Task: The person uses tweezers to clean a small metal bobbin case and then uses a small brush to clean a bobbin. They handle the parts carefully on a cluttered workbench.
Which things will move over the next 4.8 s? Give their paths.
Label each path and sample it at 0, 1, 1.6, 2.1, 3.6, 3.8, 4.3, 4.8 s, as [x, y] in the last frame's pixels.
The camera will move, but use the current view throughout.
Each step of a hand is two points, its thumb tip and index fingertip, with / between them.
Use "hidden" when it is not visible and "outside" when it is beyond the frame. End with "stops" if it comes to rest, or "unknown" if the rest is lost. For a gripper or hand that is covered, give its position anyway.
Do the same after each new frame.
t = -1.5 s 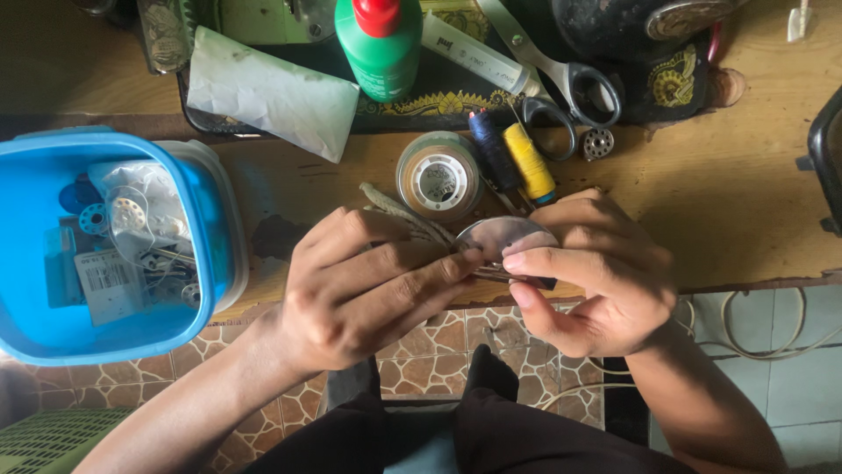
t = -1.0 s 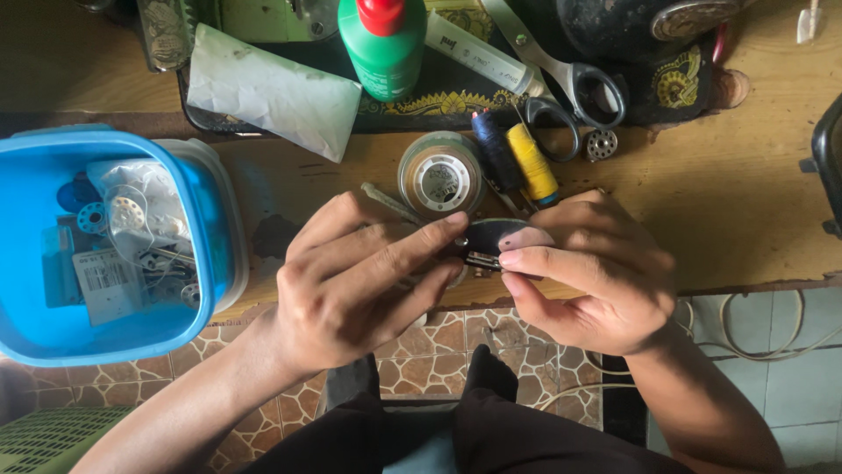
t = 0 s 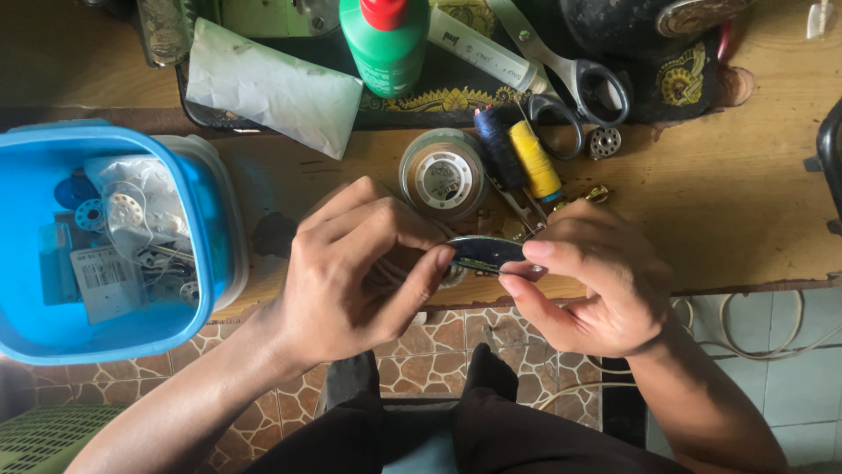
semicircular metal needle plate: [489, 254] [490, 240] [492, 235] [494, 230] [474, 247] [479, 253] [487, 244] [470, 253]
left hand: [441, 251]/[423, 249] [452, 259]/[432, 214] [457, 268]/[447, 203] [456, 264]/[445, 208] [467, 289]/[452, 196] [460, 281]/[459, 227] [444, 257]/[421, 238] [444, 267]/[427, 246]
right hand: [505, 269]/[534, 239] [493, 275]/[530, 257] [504, 275]/[516, 232] [498, 274]/[525, 256] [505, 258]/[501, 253] [501, 257]/[498, 251] [554, 242]/[574, 204] [501, 265]/[518, 258]

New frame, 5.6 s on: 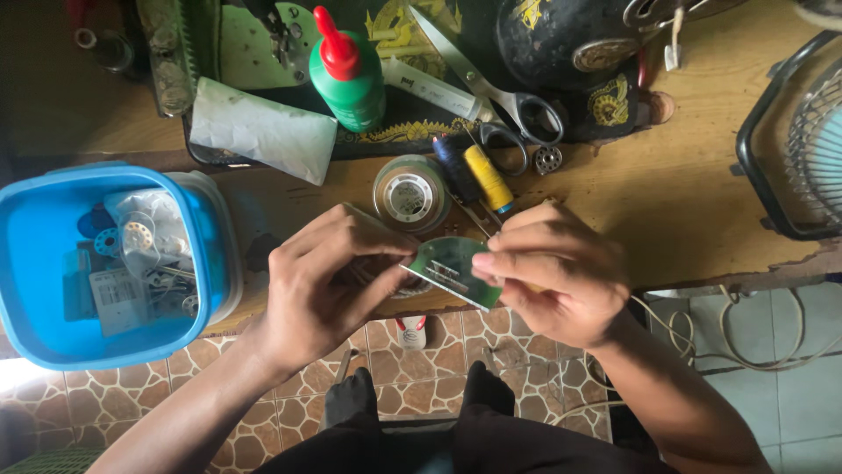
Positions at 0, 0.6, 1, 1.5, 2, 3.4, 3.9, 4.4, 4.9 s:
semicircular metal needle plate: [454, 270] [453, 280] [451, 286] [450, 267] [469, 257] [436, 253] [405, 243] [395, 261] [406, 294]
left hand: [407, 269]/[399, 245] [421, 313]/[420, 277] [421, 321]/[411, 282] [404, 275]/[396, 258] [435, 279]/[427, 223] [388, 272]/[395, 231] [386, 306]/[358, 288] [358, 298]/[339, 277] [384, 328]/[329, 274]
right hand: [484, 279]/[483, 256] [464, 267]/[467, 255] [456, 304]/[461, 260] [476, 267]/[479, 249] [483, 296]/[504, 262] [482, 279]/[480, 269] [450, 269]/[419, 230] [439, 294]/[407, 249] [442, 332]/[432, 294]

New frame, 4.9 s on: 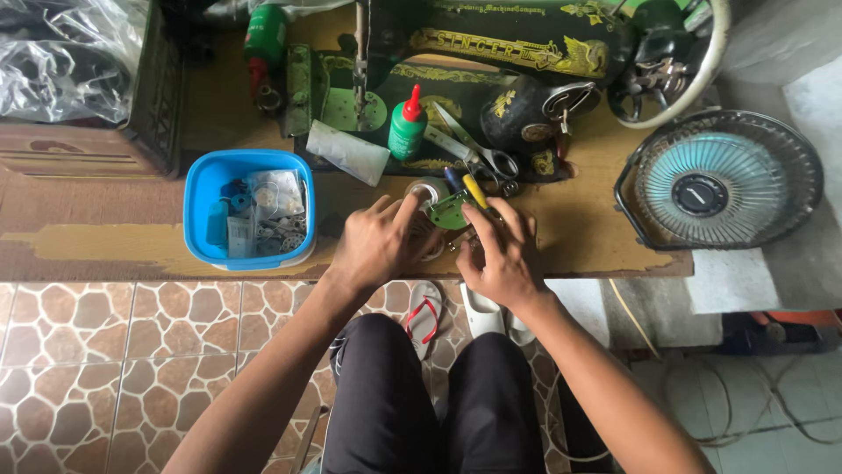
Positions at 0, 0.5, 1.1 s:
right hand: [465, 244]/[466, 204] [474, 243]/[475, 207] [483, 246]/[485, 211]

